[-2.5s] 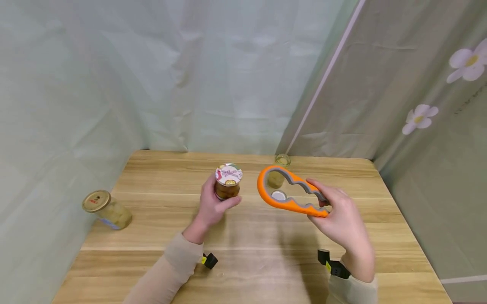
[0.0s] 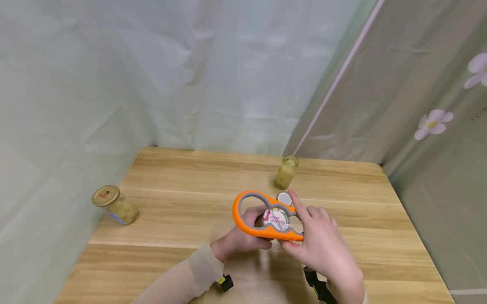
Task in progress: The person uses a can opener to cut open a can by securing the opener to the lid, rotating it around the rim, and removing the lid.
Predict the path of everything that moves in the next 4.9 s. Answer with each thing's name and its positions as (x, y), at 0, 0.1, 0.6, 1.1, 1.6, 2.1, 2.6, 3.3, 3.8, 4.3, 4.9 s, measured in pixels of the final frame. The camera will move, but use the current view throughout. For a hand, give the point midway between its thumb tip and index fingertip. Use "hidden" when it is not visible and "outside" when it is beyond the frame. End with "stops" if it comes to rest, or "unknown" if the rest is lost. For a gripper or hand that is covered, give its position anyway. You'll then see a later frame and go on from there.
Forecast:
orange and grey jar opener: (269, 217) (268, 217) (268, 217) (268, 218) (268, 219) (269, 221) (269, 224) (268, 229) (268, 235) (269, 235) (276, 228)
glass jar of red-brown sauce: (269, 225) (269, 225) (268, 224) (268, 226) (269, 228) (270, 230) (269, 231) (267, 236) (265, 239) (265, 239) (266, 233)
white lid with pink print: (276, 220) (276, 220) (275, 218) (274, 221) (275, 223) (276, 225) (276, 226) (275, 231) (276, 234) (277, 235) (283, 229)
right hand: (278, 216) (279, 216) (285, 216) (284, 219) (283, 219) (282, 222) (281, 222) (281, 225) (282, 227) (282, 225) (289, 218)

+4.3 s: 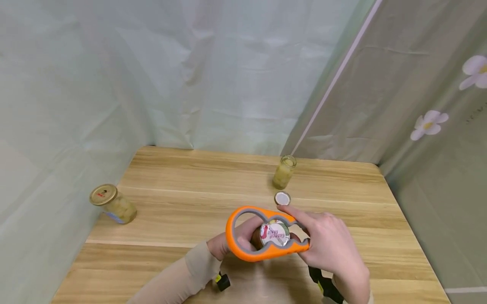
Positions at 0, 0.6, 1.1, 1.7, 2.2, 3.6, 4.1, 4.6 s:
orange and grey jar opener: (267, 234) (273, 227) (277, 222) (280, 217) (286, 212) (291, 210) stops
glass jar of red-brown sauce: (263, 238) (263, 232) (264, 228) (268, 223) (268, 214) (255, 194) (249, 184) (248, 168)
white lid with pink print: (275, 234) (281, 227) (285, 223) (288, 219) (292, 216) (295, 213) stops
left hand: (270, 239) (269, 238) (269, 233) (272, 236) (271, 227) (256, 200) (248, 186) (246, 170)
right hand: (280, 224) (287, 217) (290, 214) (291, 211) (299, 210) (303, 210) stops

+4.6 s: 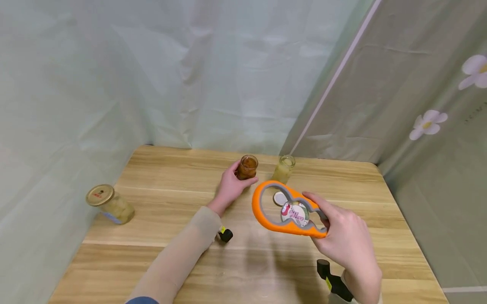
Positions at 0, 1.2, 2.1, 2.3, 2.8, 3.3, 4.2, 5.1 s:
orange and grey jar opener: (290, 210) (290, 211) (298, 204) stops
white lid with pink print: (294, 214) (249, 205) (249, 205) (248, 203) (245, 199) (245, 194) (248, 195) (247, 197)
left hand: (245, 169) (230, 161) (239, 192) (244, 199) (242, 198) (241, 193) (242, 195) (237, 185)

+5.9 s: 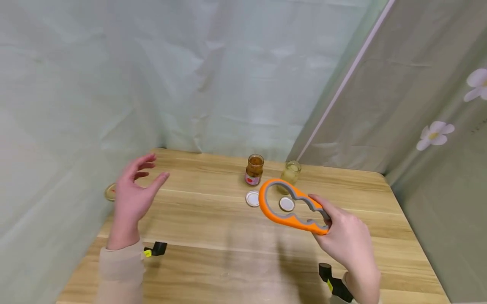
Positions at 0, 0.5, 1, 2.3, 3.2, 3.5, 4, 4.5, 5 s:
large glass jar of pale fruit with blue label: (119, 199) (119, 199) (119, 199) (131, 204) (130, 203) (131, 204) (128, 201) (131, 198) (163, 189)
gold metal lid: (111, 192) (111, 192) (111, 192) (117, 190) (117, 191) (117, 190) (110, 188) (115, 184) (153, 174)
left hand: (152, 164) (110, 176) (114, 187) (132, 195) (132, 199) (130, 199) (128, 196) (131, 192) (165, 186)

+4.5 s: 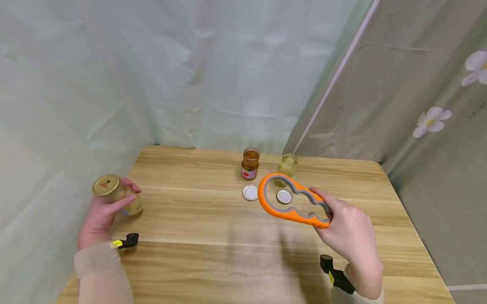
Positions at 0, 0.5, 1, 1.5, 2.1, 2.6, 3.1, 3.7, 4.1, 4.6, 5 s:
orange and grey jar opener: (294, 201) (291, 202) (291, 201) (290, 202) (279, 209) (276, 216) (274, 215) (273, 218) stops
large glass jar of pale fruit with blue label: (123, 198) (155, 188) (210, 186) (261, 201) (275, 216) (274, 222) (273, 221) (272, 224) stops
gold metal lid: (107, 184) (145, 173) (206, 171) (264, 191) (282, 210) (283, 217) (281, 217) (281, 220) stops
left hand: (125, 192) (159, 184) (215, 184) (267, 202) (286, 216) (285, 224) (284, 228) (282, 230) stops
right hand: (306, 205) (303, 203) (303, 201) (301, 201) (294, 207) (289, 211) (285, 213) stops

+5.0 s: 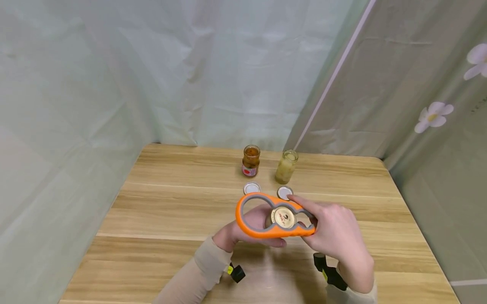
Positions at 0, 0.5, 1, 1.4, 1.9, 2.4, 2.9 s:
large glass jar of pale fruit with blue label: (273, 222) (273, 223) (272, 226) (270, 226) (270, 223) (267, 219) (262, 212)
left hand: (285, 229) (285, 229) (284, 232) (283, 234) (280, 231) (275, 224) (266, 221)

